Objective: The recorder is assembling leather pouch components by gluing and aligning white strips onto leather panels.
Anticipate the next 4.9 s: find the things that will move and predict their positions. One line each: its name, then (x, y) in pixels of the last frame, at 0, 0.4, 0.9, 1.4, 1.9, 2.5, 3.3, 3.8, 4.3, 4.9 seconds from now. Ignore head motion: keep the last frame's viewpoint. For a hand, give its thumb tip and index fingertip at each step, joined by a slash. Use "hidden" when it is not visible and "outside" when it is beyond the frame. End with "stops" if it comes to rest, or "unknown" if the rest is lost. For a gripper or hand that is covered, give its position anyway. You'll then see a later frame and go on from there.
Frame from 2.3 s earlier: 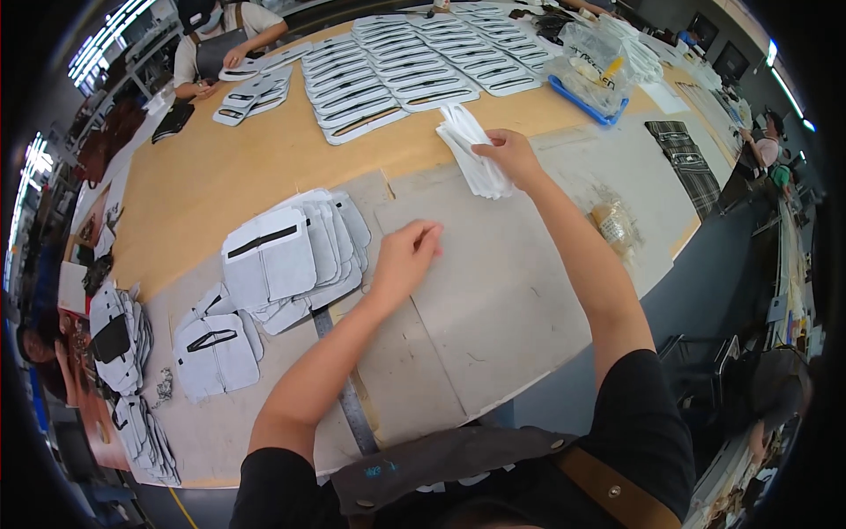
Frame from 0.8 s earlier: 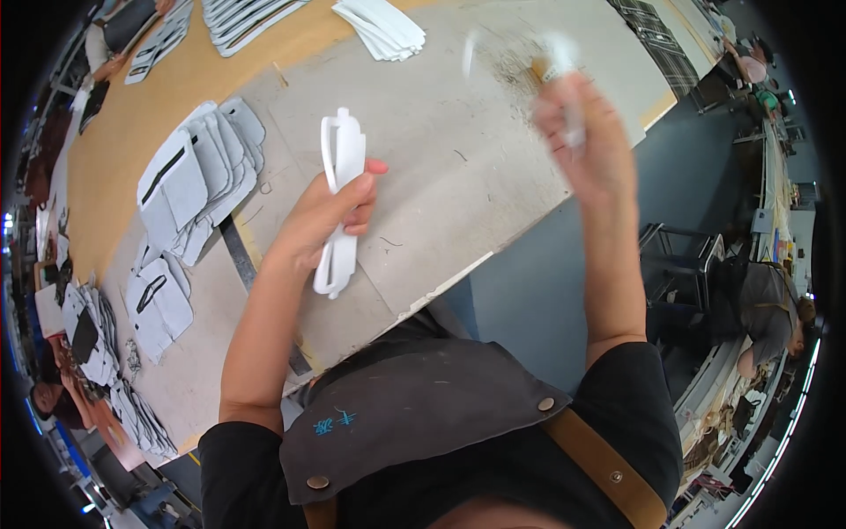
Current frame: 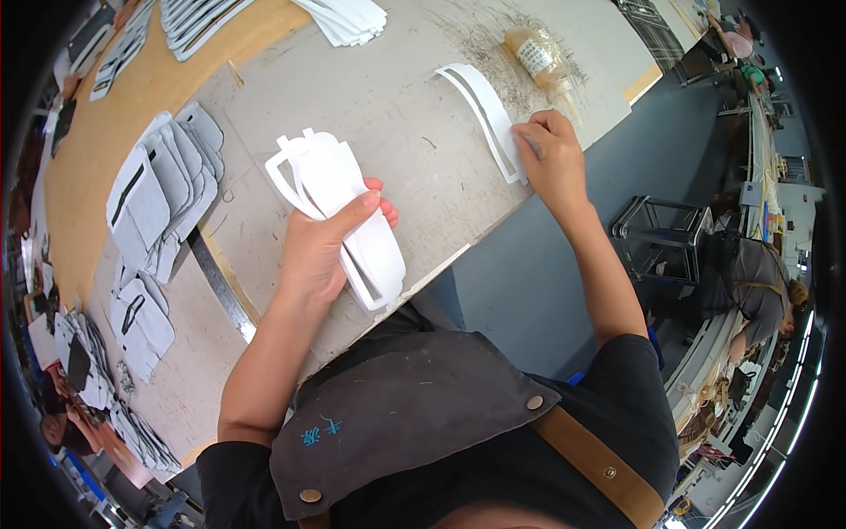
small stack of white slotted strips: (344, 212) (323, 203) (335, 210) (319, 218) (316, 218) (315, 217) (296, 223) (338, 227) (328, 217) (334, 223)
white slotted strip: (492, 116) (491, 120) (491, 120) (467, 104) (491, 123) (450, 128) stops
white slotted strip: hidden hidden hidden hidden hidden hidden (612, 63) (438, 137) (394, 144) (432, 139)
left hand: (374, 191)/(371, 181) (348, 170)/(343, 159) (365, 182)/(355, 170) (347, 188)/(340, 177) (338, 187)/(334, 179) (339, 190)/(336, 178) (318, 177)/(316, 191) (350, 194)/(357, 189) (338, 182)/(335, 181) (344, 191)/(341, 189)
right hand: (520, 139)/(521, 132) (430, 256)/(406, 211) (454, 222)/(445, 182) (475, 138)/(466, 100) (468, 68)/(465, 56) (455, 78)/(454, 44) (593, 77)/(578, 65) (476, 143)/(476, 132) (432, 165)/(429, 143) (456, 161)/(458, 134)

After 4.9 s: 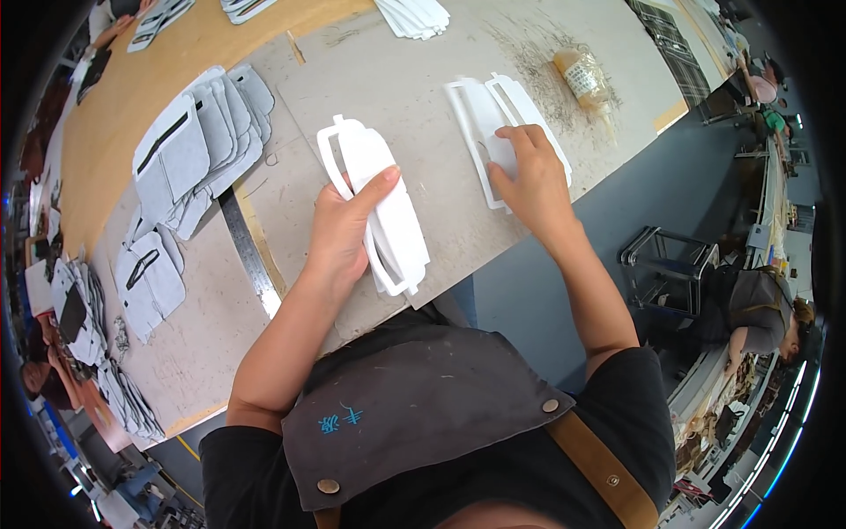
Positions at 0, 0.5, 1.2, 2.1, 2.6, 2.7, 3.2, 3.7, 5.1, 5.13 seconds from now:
small stack of white slotted strips: (378, 202) (383, 202) (403, 199) (391, 192) (323, 204) (313, 213) (343, 211) (342, 208) (299, 72) (299, 72)
white slotted strip: hidden hidden hidden (420, 210) (701, 138) (644, 113) (454, 157) (455, 165) stops
white slotted strip: hidden hidden hidden hidden hidden hidden hidden (463, 214) (409, 179) (409, 179)
left hand: (395, 172)/(388, 172) (398, 173)/(392, 173) (425, 166)/(414, 161) (429, 178)/(414, 164) (356, 183)/(355, 169) (335, 174)/(345, 168) (369, 184)/(371, 183) (362, 165)/(360, 184) (478, 156)/(464, 91) (481, 157)/(466, 95)
right hand: (497, 163)/(503, 138) (513, 147)/(507, 136) (487, 182)/(493, 173) (430, 224)/(435, 222) (679, 134)/(662, 111) (632, 124)/(618, 102) (482, 177)/(487, 168) (506, 182)/(493, 178) (500, 90)/(498, 58) (492, 95)/(491, 61)

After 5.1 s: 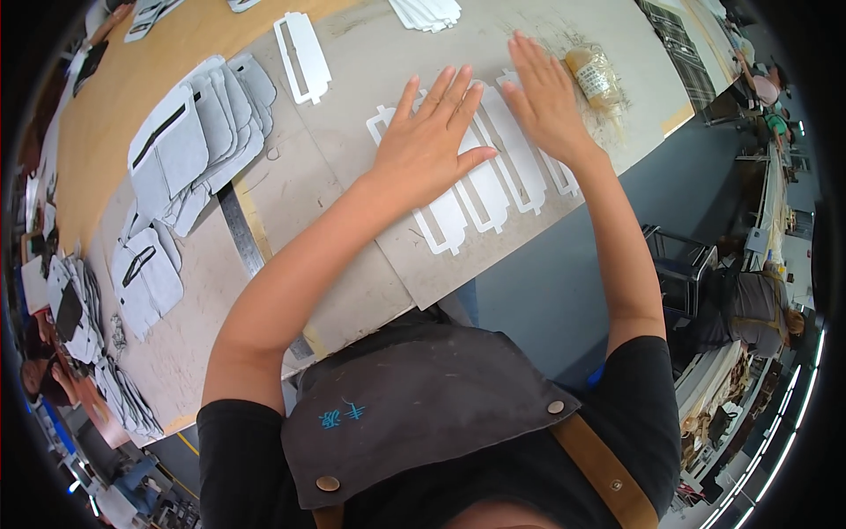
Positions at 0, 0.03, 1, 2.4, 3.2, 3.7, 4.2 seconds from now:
amber glue squeeze bottle: (594, 79) (594, 79) (573, 28) (439, 37) (454, 53) (495, 121) (538, 91)
left hand: (486, 153)/(473, 87) (489, 155)/(475, 91) (338, 168)/(333, 177) (392, 194)/(390, 161) (386, 193)/(391, 158) (378, 187)/(385, 156) (375, 181)/(361, 145)
right hand: (510, 86)/(508, 54) (501, 91)/(501, 57) (575, 26)/(573, 14) (444, 49)/(449, 32) (463, 52)/(462, 37) (500, 117)/(496, 93) (577, 82)/(524, 62)

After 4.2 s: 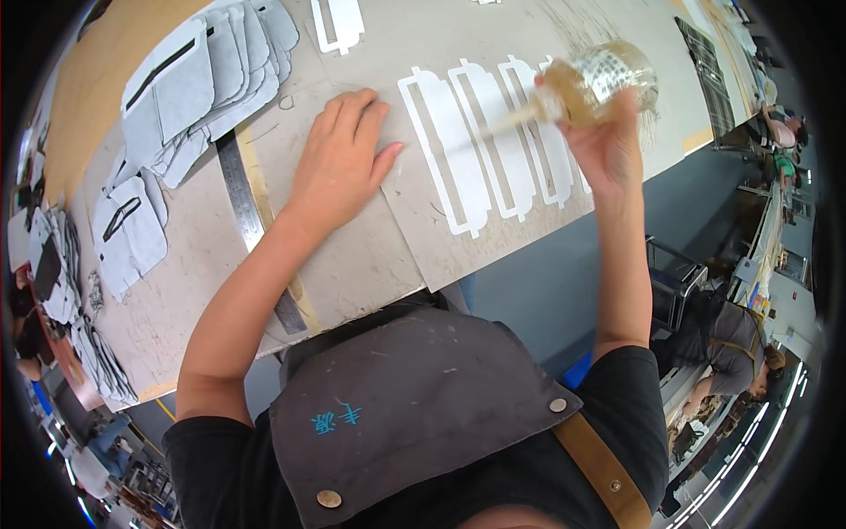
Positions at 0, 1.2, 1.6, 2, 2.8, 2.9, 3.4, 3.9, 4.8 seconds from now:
amber glue squeeze bottle: (595, 87) (533, 109) (562, 152) (568, 155) (550, 37) (554, 45) (570, 120) (581, 31) (588, 111)
right hand: (630, 89)/(573, 55) (530, 103)/(528, 81) (554, 152)/(554, 123) (559, 157)/(559, 124) (538, 32)/(543, 21) (544, 39)/(546, 27) (565, 113)/(558, 91) (578, 19)/(577, 9) (583, 99)/(577, 80)

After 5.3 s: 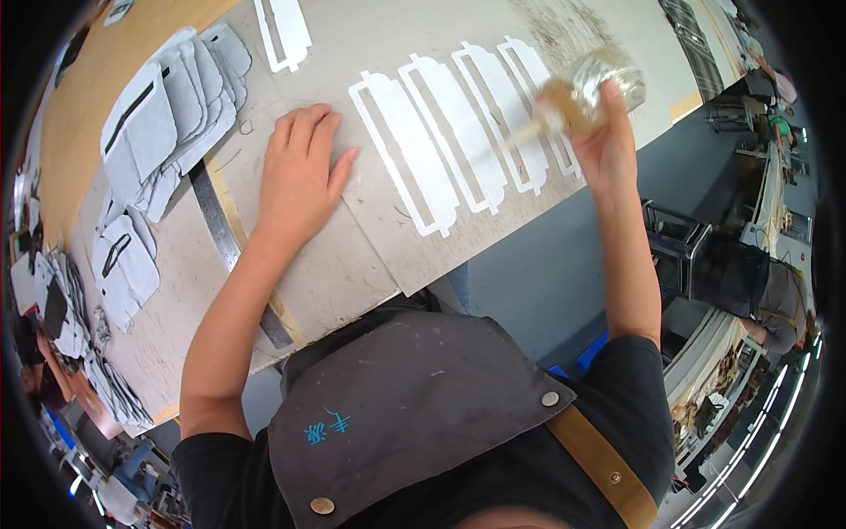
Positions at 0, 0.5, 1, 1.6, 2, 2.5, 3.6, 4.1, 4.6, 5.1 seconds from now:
amber glue squeeze bottle: (591, 93) (515, 12) (530, 52) (576, 127) (581, 63) (551, 25) (591, 29) (570, 20) (599, 86) (615, 128)
right hand: (596, 84)/(572, 68) (496, 11)/(507, 8) (518, 53)/(520, 34) (563, 132)/(563, 100) (574, 63)/(570, 42) (537, 26)/(542, 15) (586, 19)/(585, 10) (560, 11)/(564, 2) (591, 77)/(587, 63) (614, 118)/(604, 98)

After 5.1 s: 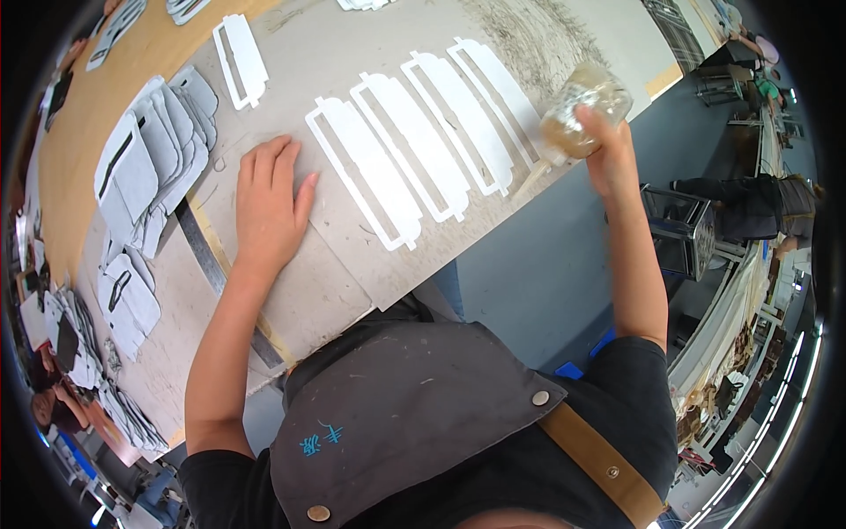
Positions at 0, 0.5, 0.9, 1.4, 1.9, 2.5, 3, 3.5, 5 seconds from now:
amber glue squeeze bottle: (584, 114) (522, 9) (507, 13) (548, 73) (582, 112) (562, 25) (555, 28) (586, 86) (585, 52)
right hand: (580, 103)/(571, 85) (508, 3)/outside (495, 6)/(502, 1) (536, 67)/(535, 50) (569, 109)/(570, 83) (552, 18)/(553, 5) (539, 23)/(545, 8) (577, 81)/(575, 60) (576, 42)/(576, 29)

